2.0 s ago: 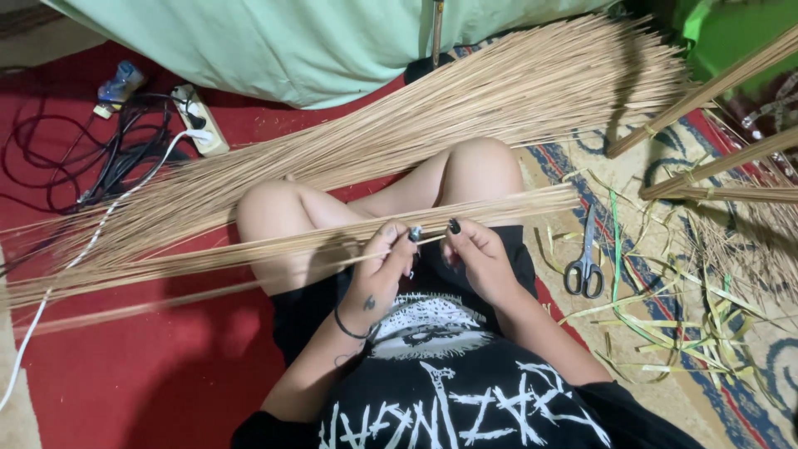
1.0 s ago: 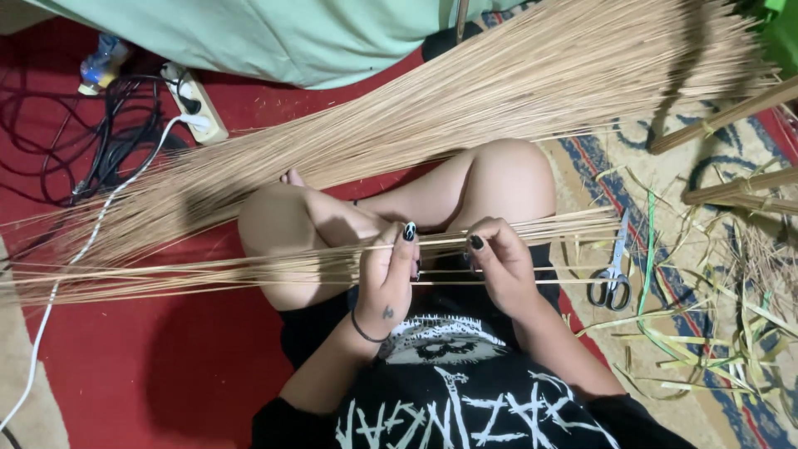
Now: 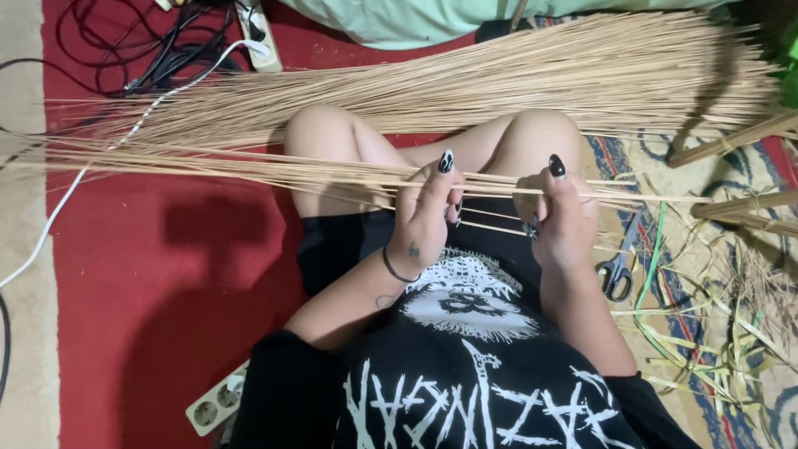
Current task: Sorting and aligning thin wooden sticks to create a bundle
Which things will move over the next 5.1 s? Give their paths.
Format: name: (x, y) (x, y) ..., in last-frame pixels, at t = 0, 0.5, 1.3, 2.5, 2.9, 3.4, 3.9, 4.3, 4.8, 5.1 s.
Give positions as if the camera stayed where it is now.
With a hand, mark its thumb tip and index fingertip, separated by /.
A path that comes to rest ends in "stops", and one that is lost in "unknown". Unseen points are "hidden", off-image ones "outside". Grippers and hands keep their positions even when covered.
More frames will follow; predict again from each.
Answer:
single thin wooden stick: (362, 180) (416, 162) (485, 204) (481, 217) (479, 225) (476, 226) (475, 228) (477, 226) (473, 225) (476, 231)
left hand: (448, 164)/(463, 198) (451, 153)/(459, 184) (479, 195)/(479, 217) (439, 191)/(450, 222) (446, 206)/(458, 230) (459, 205)/(465, 227) (443, 198)/(447, 242) (451, 214)/(455, 240) (435, 201)/(442, 234) (450, 215)/(460, 244)
right hand: (555, 168)/(540, 217) (518, 161)/(506, 196) (526, 195)/(512, 223) (510, 216)/(512, 236) (510, 215)/(509, 246) (501, 231)/(501, 264) (515, 227)/(526, 253) (522, 217)/(513, 237) (498, 226)/(501, 247) (501, 223)/(499, 243)

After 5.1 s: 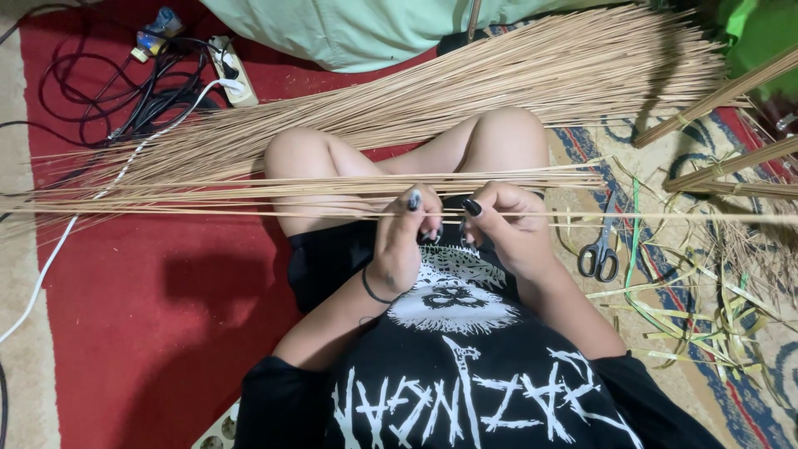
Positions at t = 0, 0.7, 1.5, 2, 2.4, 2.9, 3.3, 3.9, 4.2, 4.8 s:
single thin wooden stick: (449, 215) (458, 215) (458, 217) (459, 207) (463, 209) (459, 196) (459, 205) (462, 204) (479, 219) (490, 192)
left hand: (421, 199)/(435, 227) (446, 213)/(446, 237) (437, 207)/(443, 231) (444, 206)/(453, 222) (449, 204)/(457, 224) (419, 198)/(426, 213) (415, 199)/(430, 219) (422, 195)/(428, 223) (442, 208)/(447, 230) (420, 200)/(431, 222)
right hand: (472, 205)/(474, 225) (482, 206)/(476, 230) (486, 204)/(474, 227) (484, 200)/(470, 220) (500, 194)/(490, 213) (503, 183)/(492, 199) (488, 194)/(478, 215) (498, 196)/(492, 217) (475, 207)/(478, 225) (540, 167)/(525, 191)

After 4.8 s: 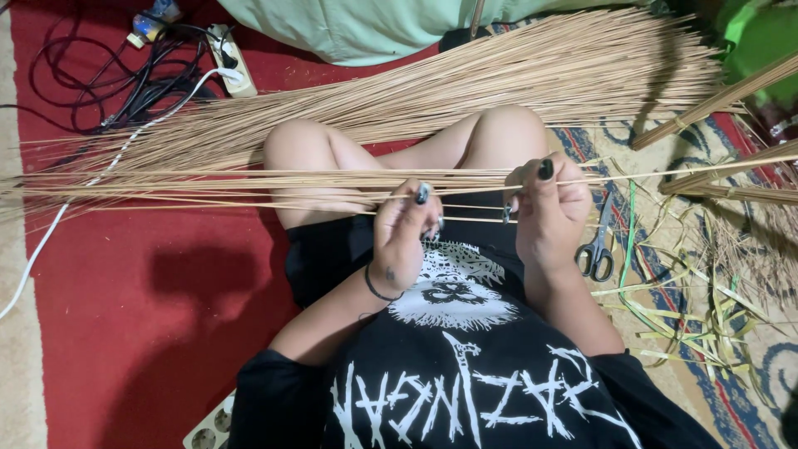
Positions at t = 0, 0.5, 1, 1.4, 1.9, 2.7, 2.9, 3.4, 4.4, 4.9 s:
single thin wooden stick: (493, 190) (492, 204) (475, 195) (458, 197) (449, 194) (445, 195) (444, 200) (444, 190) (446, 193) (441, 207)
left hand: (422, 197)/(433, 219) (443, 202)/(459, 224) (380, 186)/(405, 215) (395, 184)/(415, 209) (387, 184)/(406, 209) (377, 183)/(404, 214) (385, 185)/(412, 215) (380, 188)/(403, 214) (363, 189)/(383, 215) (428, 195)/(443, 213)
right hand: (543, 166)/(528, 190) (483, 196)/(478, 226) (513, 182)/(501, 206) (498, 186)/(491, 210) (506, 185)/(494, 210) (503, 186)/(496, 210) (494, 191)/(487, 217) (532, 177)/(522, 207) (542, 170)/(524, 191) (483, 192)/(472, 218)

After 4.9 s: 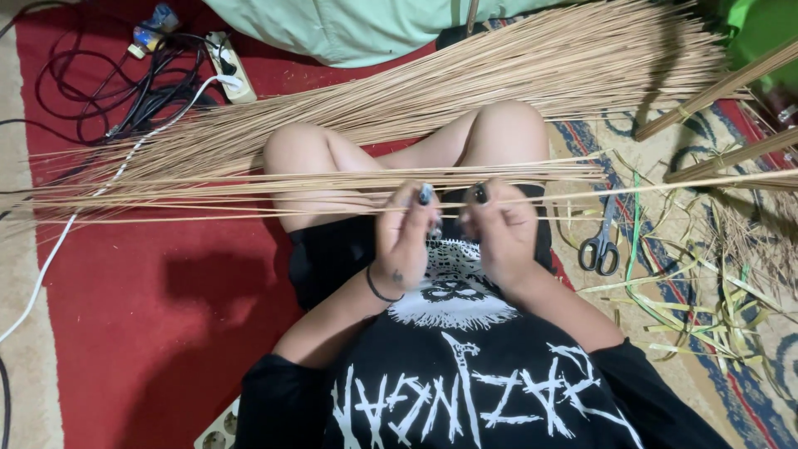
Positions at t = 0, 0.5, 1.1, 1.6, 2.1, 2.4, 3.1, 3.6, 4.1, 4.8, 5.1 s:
single thin wooden stick: (436, 206) (423, 194) (410, 210) (379, 204) (307, 225) (291, 218) (240, 229) (249, 232) (251, 240) (237, 167) (245, 162)
left hand: (422, 195)/(439, 212) (399, 190)/(415, 194) (425, 197)/(438, 223) (403, 187)/(416, 215) (437, 198)/(443, 223) (421, 193)/(431, 209) (437, 196)/(444, 215) (422, 189)/(433, 221) (436, 191)/(435, 214) (410, 187)/(424, 218) (417, 197)/(426, 233)
right hand: (478, 190)/(468, 217) (522, 168)/(504, 197) (475, 197)/(471, 228) (521, 176)/(513, 197) (474, 194)/(471, 220) (503, 184)/(500, 207) (463, 196)/(448, 216) (453, 207)/(441, 227) (457, 204)/(452, 223) (455, 203)/(441, 214) (470, 217)/(444, 231)

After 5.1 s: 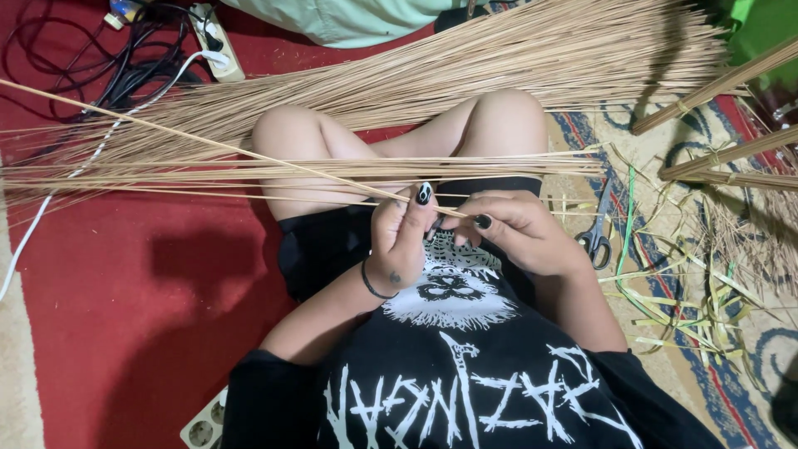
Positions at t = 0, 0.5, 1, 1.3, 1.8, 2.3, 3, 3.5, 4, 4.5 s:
single thin wooden stick: (237, 150) (234, 194) (313, 121) (389, 104) (481, 49) (488, 67) (500, 51) (532, 62) (534, 69) (533, 84)
black-handled scissors: (598, 228) (598, 228) (598, 228) (598, 228) (598, 228) (629, 178) (684, 163) (727, 124) stops
left hand: (421, 192)/(428, 229) (414, 197)/(421, 233) (495, 149)/(499, 188) (562, 115)/(583, 114) (618, 107)/(629, 96) (645, 123)/(632, 124) (636, 101)/(617, 107) (663, 112)/(642, 117) (673, 123)/(648, 128) (688, 142)/(662, 147)
right hand: (477, 215)/(448, 229) (479, 210)/(464, 222) (582, 174)/(541, 183) (606, 153)/(604, 151) (603, 247)/(619, 251) (575, 263)/(599, 265) (612, 237)/(614, 234) (616, 237)/(617, 210) (637, 216)/(625, 218) (623, 201)/(625, 219)

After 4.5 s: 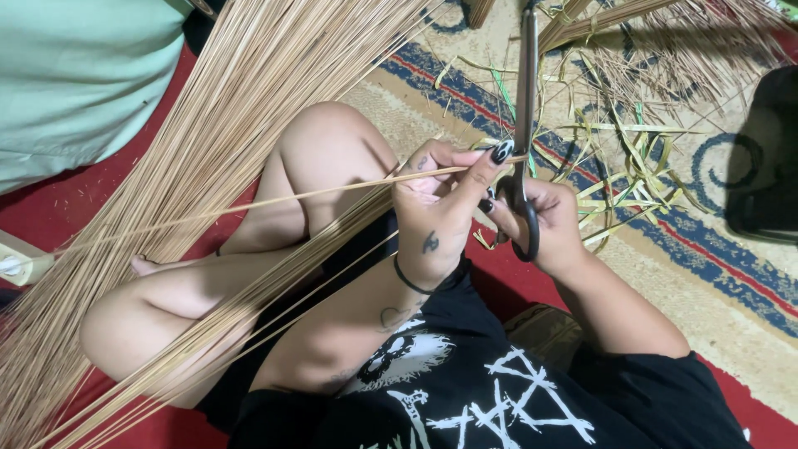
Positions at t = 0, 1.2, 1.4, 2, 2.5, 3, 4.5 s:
single thin wooden stick: (287, 198) (107, 343) (86, 402) (174, 376) (226, 330) hidden hidden
black-handled scissors: (524, 150) hidden hidden (487, 196) (487, 196) (487, 196) hidden
small bundle of thin wooden sticks: (243, 299) (243, 299) (243, 299) (243, 299) (225, 286) (242, 295) (240, 310)
left hand: (498, 154)/(478, 162) (355, 254)/(352, 240) (250, 320)/(289, 303) (348, 324)/(304, 370) (325, 292)/(286, 250) (310, 266)/(275, 254) (294, 270)/(293, 264)
right hand: (484, 205)/(496, 222) (429, 224)/(417, 245) (425, 242)/(415, 254) (411, 202)/(410, 204) (432, 166)/(427, 167) (430, 142)/(438, 132) (468, 98)/(396, 100)

